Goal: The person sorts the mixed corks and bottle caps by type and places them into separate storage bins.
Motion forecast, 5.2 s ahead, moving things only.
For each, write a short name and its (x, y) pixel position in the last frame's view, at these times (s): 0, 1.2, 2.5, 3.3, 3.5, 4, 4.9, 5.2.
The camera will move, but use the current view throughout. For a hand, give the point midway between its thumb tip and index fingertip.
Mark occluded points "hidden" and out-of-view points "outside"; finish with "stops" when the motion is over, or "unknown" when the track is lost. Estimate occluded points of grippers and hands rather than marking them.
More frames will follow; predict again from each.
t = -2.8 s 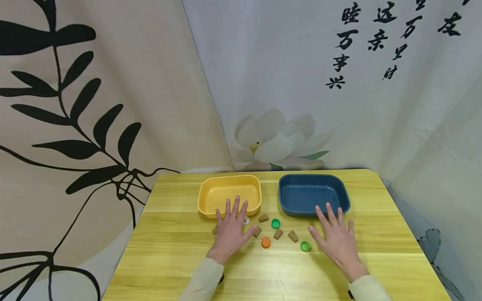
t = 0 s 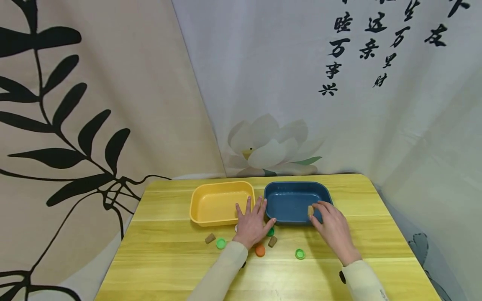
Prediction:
brown cork: (310, 212) (291, 213) stops
left hand: (266, 208) (266, 209) (272, 227) (277, 245) (275, 241) (271, 239) (275, 242) (277, 237)
right hand: (307, 212) (304, 200) unknown

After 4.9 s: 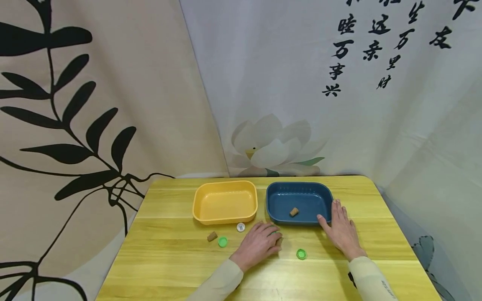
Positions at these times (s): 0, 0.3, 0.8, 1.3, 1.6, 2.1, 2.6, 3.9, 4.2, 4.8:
brown cork: (279, 242) (281, 236) (283, 218) (284, 208) (282, 208) (282, 213) (281, 217) stops
left hand: (276, 241) (279, 236) (280, 219) (280, 208) (279, 208) (276, 204) (263, 212) (211, 232) (208, 237) (209, 236)

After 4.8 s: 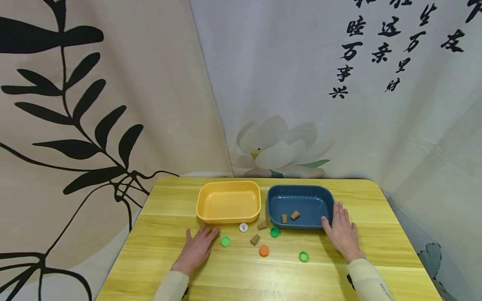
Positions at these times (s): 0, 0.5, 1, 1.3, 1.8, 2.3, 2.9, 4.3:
brown cork: (215, 237) (215, 238) (215, 239) (216, 239) (229, 233) (253, 220) (277, 206) (285, 210)
left hand: (212, 235) (210, 235) (210, 238) (211, 238) (224, 232) (247, 221) (273, 206) (271, 206)

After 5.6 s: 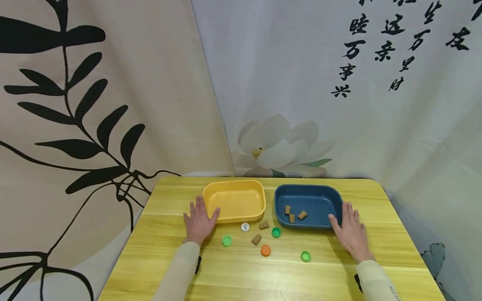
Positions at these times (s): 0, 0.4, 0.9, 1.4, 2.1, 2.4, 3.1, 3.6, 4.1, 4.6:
light green bottle cap: (306, 257) (306, 257) (306, 257) (306, 257) (306, 257) (304, 257) (297, 246) (281, 227) (264, 213) (253, 207)
right hand: (333, 209) (335, 208) (319, 221) (301, 242) (294, 255) (297, 258) (291, 246) (274, 227) (258, 212) (247, 206)

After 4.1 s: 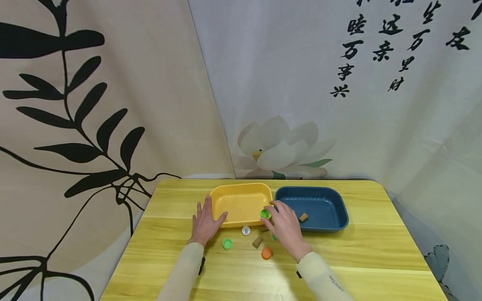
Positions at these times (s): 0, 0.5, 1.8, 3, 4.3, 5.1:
light green bottle cap: (265, 215) (254, 209) (256, 218) stops
orange bottle cap: (267, 253) (267, 253) (267, 253) (269, 254) (276, 262) (275, 247)
right hand: (258, 214) (248, 208) (257, 246) (261, 265) (268, 263) (269, 247)

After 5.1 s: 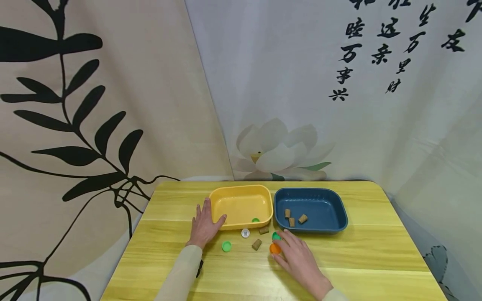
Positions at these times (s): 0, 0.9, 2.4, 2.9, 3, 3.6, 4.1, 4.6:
orange bottle cap: (275, 248) (257, 216) (251, 208) stops
right hand: (268, 249) (250, 215) (248, 207) (260, 208) (261, 212) (266, 231) (263, 242) (264, 246)

